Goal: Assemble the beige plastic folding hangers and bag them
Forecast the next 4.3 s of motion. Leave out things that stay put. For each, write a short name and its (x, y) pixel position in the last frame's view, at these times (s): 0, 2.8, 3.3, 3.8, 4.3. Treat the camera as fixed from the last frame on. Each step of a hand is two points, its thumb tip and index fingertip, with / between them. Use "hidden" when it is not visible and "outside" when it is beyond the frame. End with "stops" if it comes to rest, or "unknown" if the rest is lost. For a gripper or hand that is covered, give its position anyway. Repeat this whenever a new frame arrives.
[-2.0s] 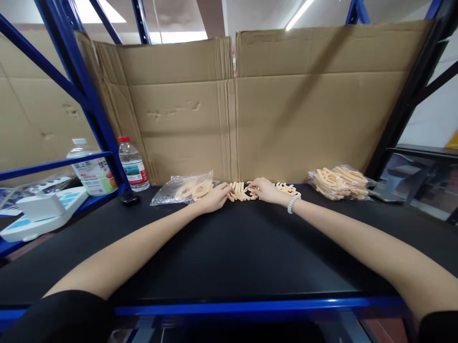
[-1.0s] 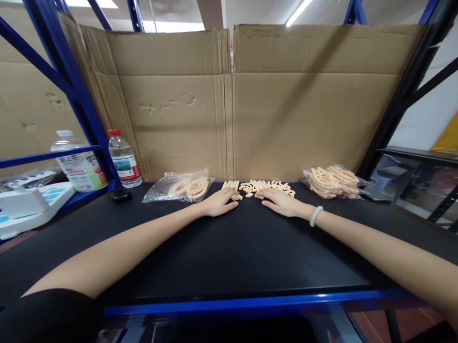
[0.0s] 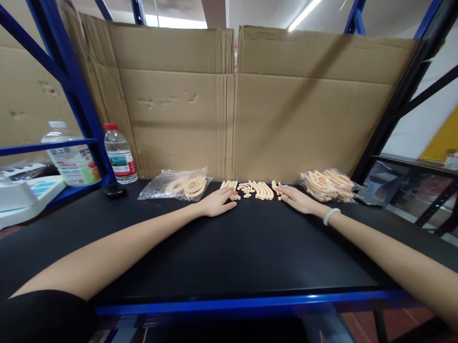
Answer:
left hand: (236, 204)/(238, 195) (234, 201)/(236, 194) (225, 199)/(228, 195) (225, 206)/(226, 205) (225, 207)/(228, 206)

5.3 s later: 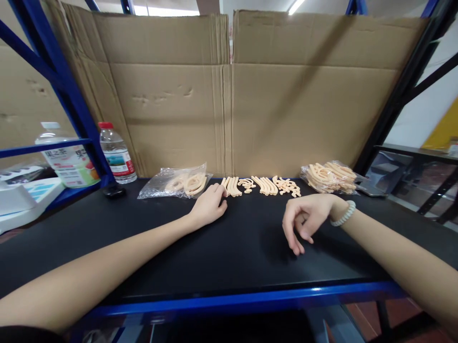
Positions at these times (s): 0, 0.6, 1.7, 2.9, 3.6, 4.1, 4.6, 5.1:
beige plastic hanger arm: (223, 184) (223, 184) (220, 185) (227, 193) (230, 205) (231, 208) (233, 211) (233, 213)
beige plastic hanger hook: hidden hidden (244, 181) (258, 180) (266, 198) (265, 201) (261, 197) (261, 199)
left hand: (223, 201)/(227, 198) (223, 201)/(228, 189) (225, 197)/(228, 198) (239, 202)/(227, 199) (250, 216)/(240, 211) (251, 220)/(242, 215) (254, 221)/(244, 219) (254, 222)/(244, 222)
right hand: (305, 240)/(294, 249) (262, 194)/(256, 194) (247, 180)/(246, 183) (257, 184)/(256, 182) (260, 212)/(258, 199) (259, 211)/(258, 212) (256, 213)/(258, 216) (255, 215)/(259, 217)

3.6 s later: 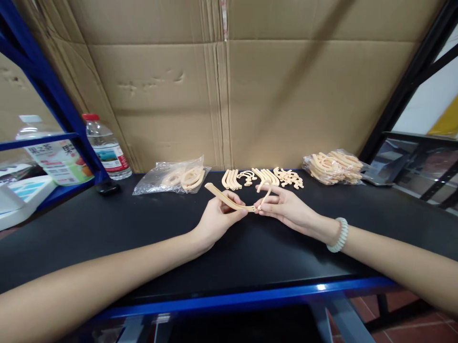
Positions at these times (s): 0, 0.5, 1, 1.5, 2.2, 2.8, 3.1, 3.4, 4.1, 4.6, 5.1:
beige plastic hanger arm: (228, 201) (229, 204) (232, 207) (232, 210) (229, 203) (231, 195) (224, 190) stops
beige plastic hanger hook: (267, 192) (266, 195) (262, 191) (262, 193) (265, 195) (256, 188) (248, 184) (249, 183) (248, 184) (248, 184) (250, 188)
beige plastic hanger arm: hidden hidden hidden hidden hidden hidden hidden (258, 174) (266, 172) (268, 176) (264, 175)
left hand: (250, 212)/(240, 206) (251, 216)/(242, 211) (254, 217)/(244, 215) (255, 218)/(244, 218) (256, 215)/(242, 211) (257, 212)/(248, 205) stops
right hand: (261, 207)/(259, 194) (260, 206)/(259, 207) (257, 208)/(259, 211) (256, 211)/(261, 213) (253, 208)/(258, 208) (254, 197)/(253, 199) (261, 183)/(258, 180) (263, 186)/(256, 186) (270, 169)/(265, 171) (273, 174)/(269, 176) (263, 197)/(264, 177)

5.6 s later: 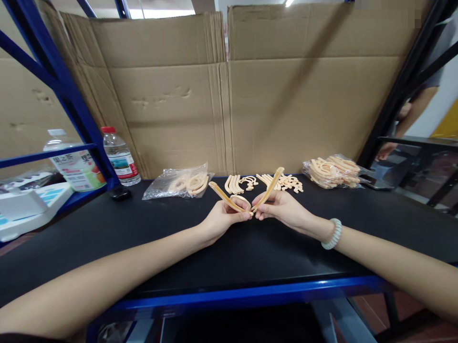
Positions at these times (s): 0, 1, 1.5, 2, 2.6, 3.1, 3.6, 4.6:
beige plastic hanger arm: (228, 199) (226, 197) (228, 201) (228, 199) (229, 195) (216, 184) (225, 196) (232, 204)
beige plastic hanger hook: (245, 199) (243, 199) (243, 204) (244, 201) (245, 194) (228, 178) (252, 186) (253, 192)
beige plastic hanger arm: (270, 190) (264, 191) (264, 191) (263, 193) (266, 192) (262, 193) (270, 205) (273, 204)
left hand: (254, 217)/(248, 211) (253, 217)/(245, 212) (254, 221)/(250, 216) (254, 220)/(247, 214) (253, 215)/(246, 211) (236, 194)/(232, 193) (230, 199)/(230, 193) (225, 204)/(224, 206)
right hand: (255, 210)/(253, 205) (255, 212)/(253, 206) (256, 211)/(251, 200) (253, 214)/(255, 208) (252, 213)/(257, 206) (269, 188)/(273, 185) (278, 205)/(276, 204) (283, 205)/(281, 206)

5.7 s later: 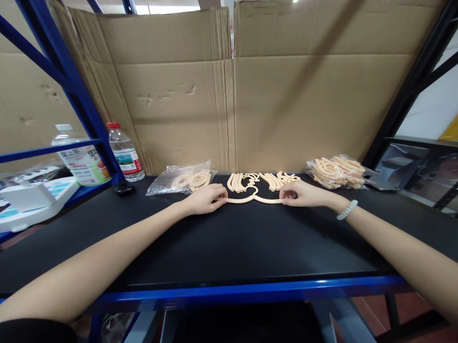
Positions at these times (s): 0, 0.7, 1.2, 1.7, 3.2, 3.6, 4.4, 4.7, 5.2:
beige plastic hanger arm: (234, 201) (233, 201) (233, 201) (233, 201) (246, 200) stops
beige plastic hanger arm: (230, 181) (230, 181) (230, 181) (230, 181) (228, 178) (227, 178) (238, 200) (236, 204) (231, 206)
beige plastic hanger hook: hidden hidden hidden hidden (248, 175) (251, 169) (262, 183) (261, 191) (272, 201)
left hand: (225, 200)/(226, 202) (224, 201)/(224, 202) (223, 201)/(224, 202) (223, 201)/(224, 202) (230, 181)/(226, 179) (230, 180)/(227, 178) (248, 203)/(242, 202) (250, 213)/(241, 206) (249, 216)/(243, 211)
right hand: (284, 203)/(284, 204) (285, 203)/(285, 204) (285, 203)/(284, 204) (285, 203)/(285, 204) (251, 181)/(247, 181) (254, 170)/(251, 173) (261, 201)/(261, 200) (262, 205)/(260, 204) (261, 210)/(263, 207)

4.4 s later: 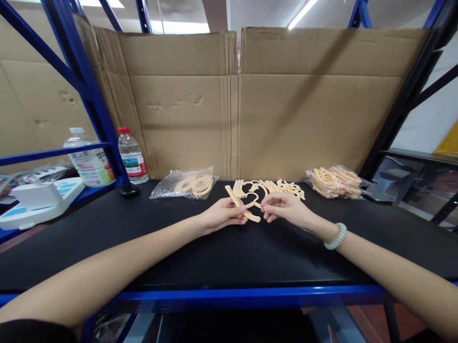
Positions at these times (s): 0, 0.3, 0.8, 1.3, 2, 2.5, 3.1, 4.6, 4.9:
beige plastic hanger arm: (240, 205) (238, 208) (233, 210) (233, 215) (237, 221) (236, 220) (235, 206) (228, 198) (225, 199)
beige plastic hanger hook: (263, 190) (261, 197) (272, 207) (270, 198) (264, 203) (266, 201) (269, 196) (257, 195) (255, 194)
left hand: (249, 207)/(243, 207) (251, 218)/(242, 211) (250, 221)/(243, 215) (250, 225)/(244, 220) (251, 229)/(246, 224) (254, 228)/(245, 225) (252, 216)/(243, 212) (252, 214)/(251, 210) (251, 214)/(248, 209)
right hand: (262, 206)/(261, 205) (263, 210)/(260, 210) (261, 215)/(263, 212) (261, 218)/(260, 216) (257, 222)/(259, 222) (256, 221)/(261, 219) (257, 212)/(259, 216) (273, 196)/(267, 199) (276, 181)/(271, 181)

